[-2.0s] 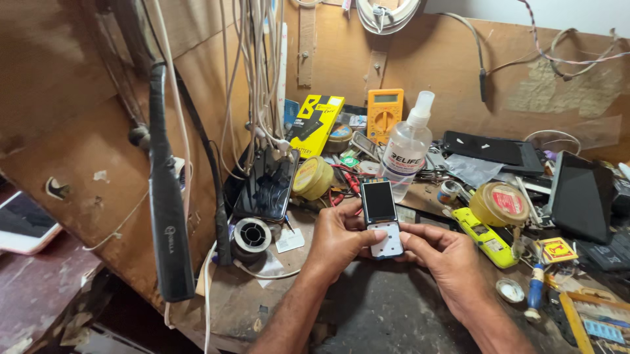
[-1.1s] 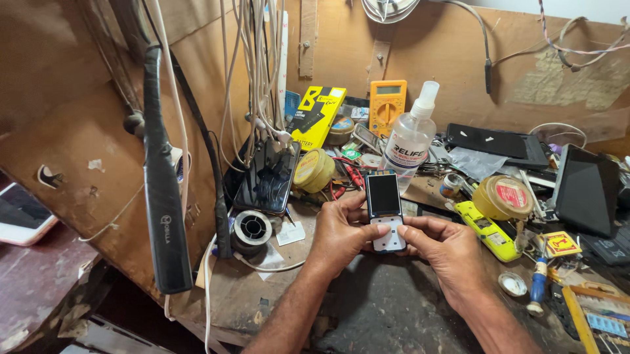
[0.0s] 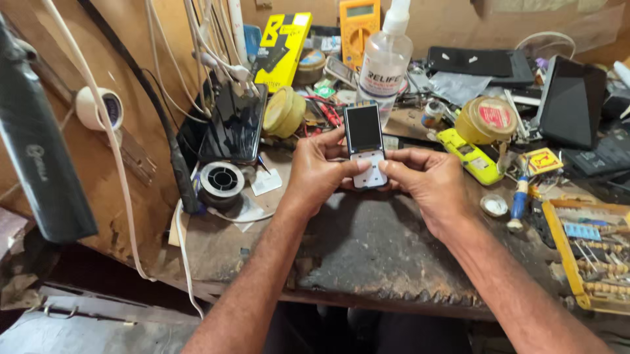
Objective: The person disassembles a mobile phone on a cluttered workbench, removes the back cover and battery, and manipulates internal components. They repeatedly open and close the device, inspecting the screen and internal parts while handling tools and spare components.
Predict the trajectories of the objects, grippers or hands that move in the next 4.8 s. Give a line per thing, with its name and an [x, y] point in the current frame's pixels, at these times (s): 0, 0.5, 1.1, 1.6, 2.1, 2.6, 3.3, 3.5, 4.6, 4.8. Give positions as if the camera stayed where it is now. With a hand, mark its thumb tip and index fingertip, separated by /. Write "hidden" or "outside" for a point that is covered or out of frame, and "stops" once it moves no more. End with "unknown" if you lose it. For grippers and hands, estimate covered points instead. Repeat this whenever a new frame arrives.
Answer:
left hand: [367, 164]/[364, 130] [368, 168]/[364, 136] [369, 169]/[366, 137] [369, 169]/[365, 137] [370, 168]/[367, 139] [369, 170]/[367, 139] [369, 170]/[367, 137] [369, 170]/[367, 136] [367, 149]/[356, 124] [347, 137]/[366, 128]
right hand: [384, 165]/[380, 157] [384, 170]/[379, 161] [386, 171]/[382, 161] [386, 170]/[381, 161] [386, 170]/[382, 162] [387, 170]/[383, 162] [388, 170]/[383, 162] [388, 170]/[384, 162] [383, 166]/[386, 156] [359, 170]/[367, 152]

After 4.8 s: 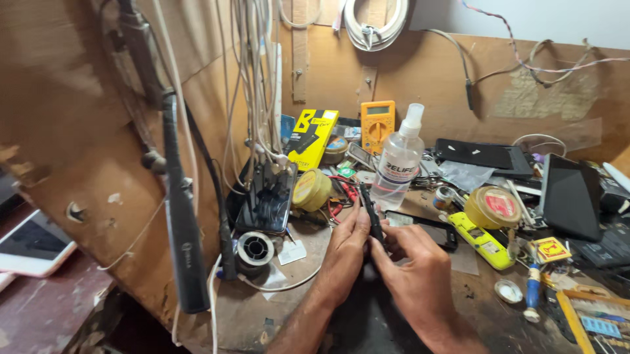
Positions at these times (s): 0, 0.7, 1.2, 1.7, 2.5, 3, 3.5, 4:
small keypad phone without casing: [372, 218] [372, 224] [372, 222] [401, 234] [392, 239] [393, 244] stops
black phone battery: hidden [375, 231] [438, 255] hidden hidden hidden hidden hidden
left hand: [364, 212]/[381, 204] [355, 208]/[376, 209] [357, 207]/[380, 205] [407, 250]/[392, 201] [395, 240]/[392, 220] [395, 241]/[392, 218] [396, 239]/[395, 224] [394, 233]/[394, 214]
right hand: [375, 244]/[383, 228] [376, 225]/[389, 207] [440, 205]/[428, 228] [416, 222]/[410, 231] [425, 219]/[412, 218] [412, 224]/[404, 223] [406, 225]/[401, 228] [409, 219]/[402, 230]

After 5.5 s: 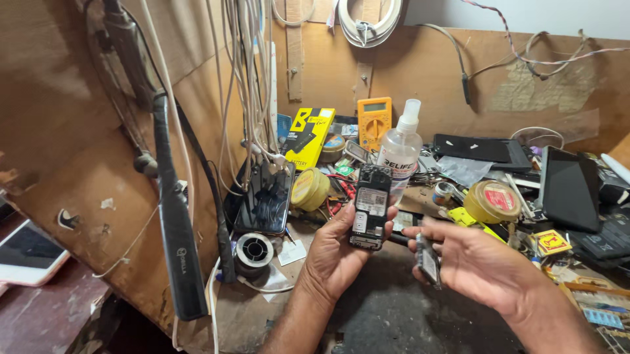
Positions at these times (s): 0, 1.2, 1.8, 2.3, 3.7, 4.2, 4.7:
small keypad phone without casing: [370, 207] [380, 210] [383, 210] [384, 209] [386, 221] stops
black phone battery: [428, 262] [409, 274] [407, 269] [408, 268] [403, 221] [405, 229] [421, 208]
left hand: [348, 203]/[375, 192] [358, 207]/[384, 192] [364, 209]/[386, 194] [364, 206]/[387, 191] [368, 210]/[387, 202] stops
right hand: [431, 224]/[413, 230] [382, 245]/[376, 238] [377, 247]/[372, 237] [377, 249]/[372, 238] [427, 212]/[419, 206] [424, 226]/[411, 212] [434, 223]/[431, 201]

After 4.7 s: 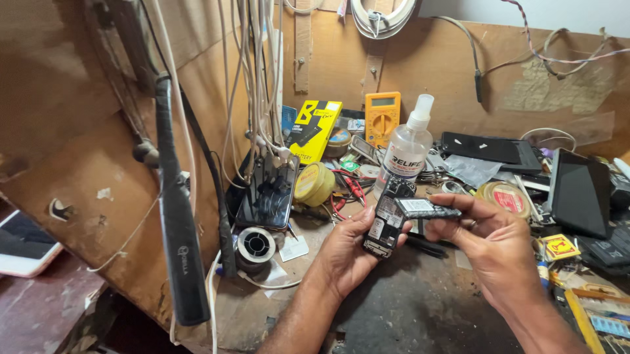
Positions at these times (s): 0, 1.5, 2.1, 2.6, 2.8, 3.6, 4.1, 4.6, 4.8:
small keypad phone without casing: [389, 217] [387, 219] [380, 210] [377, 205] [377, 206] [381, 214] [383, 213] [383, 207] [382, 205]
black phone battery: [426, 207] [384, 227] [377, 215] hidden hidden hidden hidden hidden hidden
left hand: [370, 207]/[392, 203] [371, 210]/[387, 203] [366, 206]/[383, 197] [368, 212]/[358, 184] [379, 221]/[369, 190] [381, 232]/[368, 201] [382, 231]/[369, 198] [383, 225]/[370, 189] [383, 226]/[367, 185]
right hand: [439, 223]/[437, 201] [394, 215]/[399, 200] [367, 237]/[383, 201] [387, 230]/[381, 216] [395, 231]/[387, 218] [401, 232]/[392, 228] [402, 230]/[391, 227] [404, 227]/[394, 224] [401, 222]/[395, 220]

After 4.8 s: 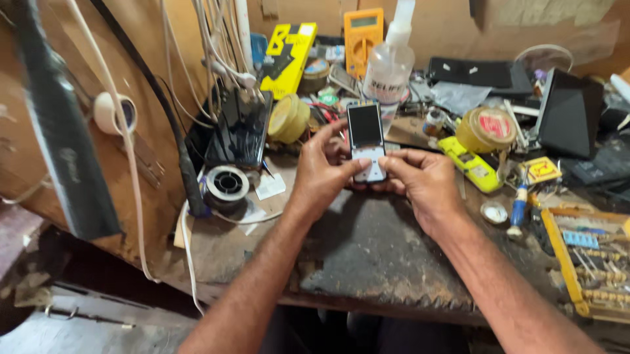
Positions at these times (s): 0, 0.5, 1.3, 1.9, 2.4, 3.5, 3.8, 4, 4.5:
left hand: [367, 163]/[351, 122] [366, 168]/[343, 101] [366, 173]/[342, 108] [367, 172]/[343, 108] [368, 173]/[343, 109] [367, 174]/[342, 110] [367, 174]/[344, 110] [365, 175]/[343, 113] [362, 170]/[338, 112]
right hand: [385, 158]/[379, 158] [383, 162]/[377, 160] [384, 167]/[376, 166] [385, 167]/[376, 167] [385, 167]/[377, 167] [386, 168]/[377, 168] [390, 159]/[375, 165] [403, 149]/[391, 154] [419, 137]/[406, 144]

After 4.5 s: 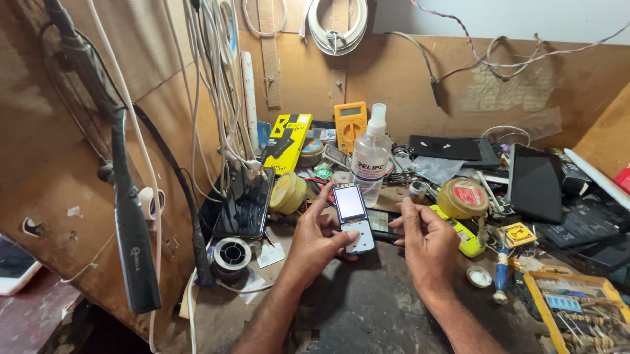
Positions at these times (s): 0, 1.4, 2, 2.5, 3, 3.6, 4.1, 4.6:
small keypad phone without casing: [353, 218] [351, 247] stops
left hand: [356, 235]/[332, 181] [359, 265]/[340, 230] [358, 258]/[339, 210] [363, 258]/[343, 209] [361, 259]/[341, 212] [365, 258]/[345, 212] [367, 258]/[345, 214] [363, 253]/[340, 216]
right hand: [406, 203]/[396, 210] [396, 224]/[403, 225] [396, 225]/[402, 228] [393, 225]/[401, 226] [380, 226]/[387, 225] [379, 225]/[386, 224] [379, 224]/[384, 225] [380, 230]/[387, 225]

